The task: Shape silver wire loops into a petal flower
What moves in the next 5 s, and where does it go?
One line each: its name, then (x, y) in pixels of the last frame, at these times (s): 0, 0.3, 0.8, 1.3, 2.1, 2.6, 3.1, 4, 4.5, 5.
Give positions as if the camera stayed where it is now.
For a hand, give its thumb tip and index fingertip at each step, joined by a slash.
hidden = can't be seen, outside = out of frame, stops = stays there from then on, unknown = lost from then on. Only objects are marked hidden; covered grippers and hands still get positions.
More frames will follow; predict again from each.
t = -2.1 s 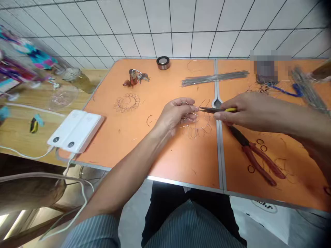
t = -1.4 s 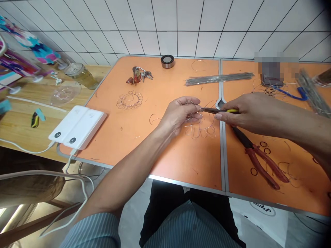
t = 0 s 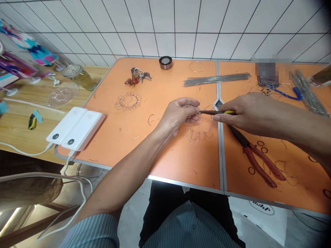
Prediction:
yellow-handled needle-nose pliers: (219, 112) (219, 112) (219, 113) (219, 113) (218, 114) (219, 115) (233, 114) (236, 130) (245, 107) (239, 131)
right hand: (214, 115)/(222, 123) (214, 116)/(224, 125) (213, 116)/(225, 125) (212, 117)/(229, 125) (213, 118)/(226, 125) (213, 119)/(226, 127) (225, 118)/(231, 125) (214, 122)/(208, 129) (217, 104)/(216, 111) (216, 118)/(211, 122)

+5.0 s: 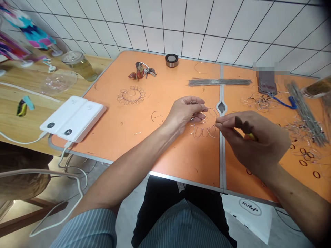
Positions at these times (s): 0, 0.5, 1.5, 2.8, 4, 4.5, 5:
yellow-handled needle-nose pliers: (247, 131) (228, 145) (216, 159) stops
left hand: (208, 106)/(203, 103) (209, 106)/(201, 102) (209, 104)/(197, 99) (216, 111)/(208, 101) (218, 106)/(210, 111) (215, 108)/(209, 110) (215, 109)/(209, 111)
right hand: (224, 118)/(219, 121) (218, 138)/(211, 141) (221, 139)/(221, 142) (211, 102)/(217, 108) (212, 103)/(215, 107) (212, 104)/(214, 107) (213, 104)/(217, 106)

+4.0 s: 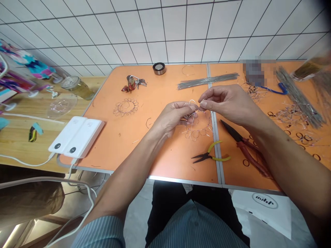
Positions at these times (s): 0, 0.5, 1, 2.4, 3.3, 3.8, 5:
left hand: (201, 106)/(196, 111) (200, 108)/(196, 110) (200, 109)/(196, 111) (200, 108)/(195, 110) (201, 109)/(196, 111) (205, 110)/(196, 112) (207, 110)/(191, 112)
right hand: (195, 104)/(199, 107) (196, 104)/(199, 107) (198, 105)/(201, 106) (204, 102)/(208, 102) (198, 108)/(204, 111) (194, 107)/(202, 108) (203, 97)/(209, 97)

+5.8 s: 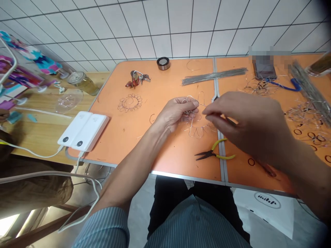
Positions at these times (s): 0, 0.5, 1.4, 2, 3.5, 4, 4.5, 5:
silver wire petal flower in progress: (197, 120) (197, 113) (198, 118) (199, 117) (198, 113) (197, 112) (199, 113) (200, 112)
left hand: (207, 103)/(194, 107) (207, 98)/(194, 104) (206, 103)/(196, 106) (204, 102)/(194, 105) (200, 96)/(193, 101) (201, 97)/(196, 101) (203, 99)/(199, 103) (208, 101)/(202, 105)
right hand: (212, 111)/(204, 117) (196, 132)/(191, 135) (228, 117)/(220, 124) (232, 97)/(223, 109) (220, 114)/(217, 117) (222, 105)/(219, 107) (208, 106)/(213, 112) (203, 108)/(213, 115)

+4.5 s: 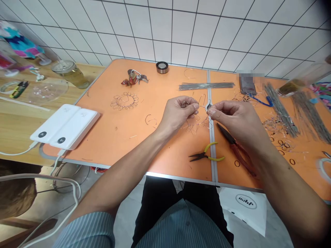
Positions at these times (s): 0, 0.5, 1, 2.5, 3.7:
right hand: (205, 111)/(209, 117) (200, 113)/(208, 120) (209, 112)/(205, 114) (200, 112)/(204, 122) (205, 109)/(203, 113)

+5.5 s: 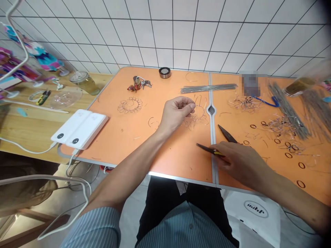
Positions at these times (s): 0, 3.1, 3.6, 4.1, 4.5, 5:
yellow-handled needle-nose pliers: (214, 152) hidden (221, 117) (221, 119) (222, 121) (225, 133)
silver wire petal flower in progress: (194, 114) (198, 120) (198, 120) (199, 120) (199, 120) (194, 116)
left hand: (199, 105)/(194, 107) (213, 120)/(201, 113) (212, 121)/(202, 113) (215, 120)/(202, 114) (213, 120)/(202, 114) (206, 110)/(193, 103)

